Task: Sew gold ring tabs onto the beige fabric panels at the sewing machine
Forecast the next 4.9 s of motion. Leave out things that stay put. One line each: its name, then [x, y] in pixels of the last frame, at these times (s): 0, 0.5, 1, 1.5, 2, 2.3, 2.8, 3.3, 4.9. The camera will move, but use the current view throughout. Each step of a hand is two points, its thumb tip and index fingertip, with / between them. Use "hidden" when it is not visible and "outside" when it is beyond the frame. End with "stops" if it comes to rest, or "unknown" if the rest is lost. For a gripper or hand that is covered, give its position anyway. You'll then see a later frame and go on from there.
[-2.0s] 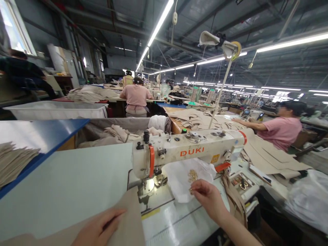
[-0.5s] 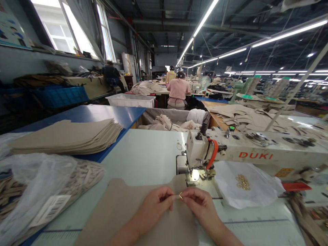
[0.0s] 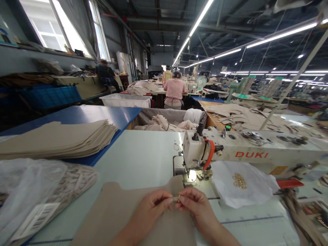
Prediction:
beige fabric panel: [132, 215] [132, 215] [132, 215] [132, 215] [132, 215] [132, 215] [132, 215] [132, 215] [143, 217]
gold ring: [178, 198] [174, 202] [176, 202] [175, 216] [179, 215] [181, 212] [179, 208] [179, 208] [178, 187]
small beige fabric tab: [174, 199] [176, 202] [173, 202] [175, 212] [180, 216] [181, 214] [182, 208] [182, 209] [182, 188]
left hand: [172, 200]/[172, 207] [174, 204]/[171, 207] [174, 199]/[173, 199] [172, 217]/[172, 214] [176, 218]/[174, 216] [182, 215]/[177, 211] [180, 211]/[177, 211] [182, 213]/[178, 211] [173, 193]/[177, 184]
right hand: [180, 198]/[180, 198] [179, 203]/[180, 202] [177, 201]/[178, 202] [176, 219]/[178, 212] [184, 219]/[183, 226] [183, 213]/[185, 221] [184, 212]/[184, 212] [182, 213]/[183, 214] [185, 190]/[185, 192]

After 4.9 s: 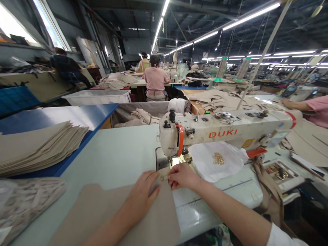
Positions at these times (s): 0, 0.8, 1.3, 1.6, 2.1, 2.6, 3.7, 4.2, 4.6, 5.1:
beige fabric panel: [126, 216] [122, 218] [123, 216] [124, 216] [122, 214] [122, 216] [131, 197] [133, 191] [133, 190] [128, 196]
left hand: [157, 185]/[160, 176] [165, 177]/[167, 185] [165, 178]/[167, 184] [166, 178]/[167, 184] [167, 178]/[168, 184] [167, 178]/[168, 182] [170, 169]/[174, 170] [170, 166]/[172, 169] [170, 166]/[172, 167] [166, 173]/[171, 167]
right hand: [169, 179]/[169, 181] [169, 177]/[168, 180] [182, 209]/[174, 203] [170, 197]/[171, 197] [169, 200]/[170, 200] [169, 196]/[168, 193] [172, 179]/[171, 176] [173, 173]/[170, 173] [173, 174]/[170, 172] [171, 181]/[171, 179]

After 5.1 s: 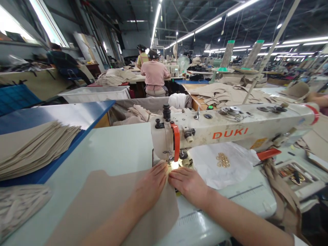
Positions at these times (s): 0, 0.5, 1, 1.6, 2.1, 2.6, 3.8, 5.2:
beige fabric panel: [120, 205] [121, 203] [120, 201] [121, 205] [101, 231] [82, 237] [107, 144] [107, 144]
beige fabric panel: [18, 141] [18, 141] [18, 141] [18, 141] [18, 141] [18, 141] outside [110, 224]
gold ring: hidden hidden hidden hidden hidden [140, 183] [133, 127] hidden
small beige fabric tab: hidden hidden hidden hidden hidden [144, 182] [135, 127] hidden
left hand: [164, 177]/[171, 170] [164, 178]/[171, 171] [165, 175]/[170, 169] [166, 175]/[171, 169] [157, 191]/[164, 180] outside/[103, 227] [29, 146]/[16, 152] outside
right hand: [170, 186]/[170, 184] [170, 185]/[171, 184] [170, 183]/[170, 181] [170, 183]/[170, 181] [163, 202]/[160, 199] [163, 205]/[153, 197] [166, 200]/[160, 197] [163, 216]/[152, 220]

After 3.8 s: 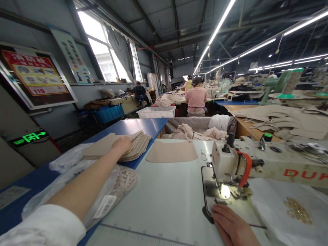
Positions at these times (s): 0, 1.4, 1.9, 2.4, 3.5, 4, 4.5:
beige fabric panel: [110, 144] [166, 228] [167, 233] [184, 217] [181, 198] [177, 207] [179, 202]
left hand: [135, 143]/[130, 145] [92, 199]/[92, 206] [69, 195]/[77, 198] unknown
right hand: [218, 222]/[211, 216] [217, 238]/[206, 235] [219, 238]/[207, 235] [218, 241]/[209, 227] [277, 202]/[281, 197] [285, 201]/[277, 199] [271, 195]/[272, 198]

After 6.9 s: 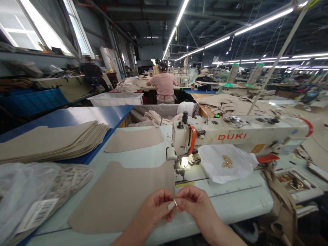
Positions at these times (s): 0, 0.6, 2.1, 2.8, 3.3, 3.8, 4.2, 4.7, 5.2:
beige fabric panel: [126, 193] [126, 193] [126, 193] [131, 199] [131, 201] [131, 204] [129, 206] [128, 205] [133, 202]
small beige fabric tab: [172, 205] [172, 209] [177, 202] [180, 181] [174, 173] stops
gold ring: [175, 202] [174, 205] [174, 201] [176, 181] [171, 173] hidden hidden hidden hidden
left hand: [179, 202]/[172, 206] [177, 207]/[169, 207] [173, 206]/[170, 206] [167, 179]/[169, 174] [170, 175]/[172, 177] stops
right hand: [175, 203]/[178, 201] [174, 203]/[177, 205] [178, 203]/[179, 207] [181, 182]/[183, 185] [169, 171]/[174, 177] [172, 173]/[175, 177] [176, 176]/[176, 176] [176, 175]/[175, 178] [179, 175]/[178, 178]

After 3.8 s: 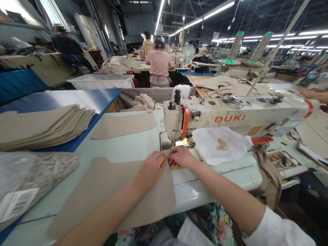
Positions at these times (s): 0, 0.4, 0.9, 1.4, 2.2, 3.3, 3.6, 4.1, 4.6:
right hand: [165, 158]/[167, 161] [169, 160]/[168, 161] [168, 159]/[168, 162] [172, 159]/[170, 162] [170, 163]/[171, 165] [168, 179]/[167, 178] [167, 179]/[166, 177] [167, 179]/[166, 177] [168, 169]/[168, 167]

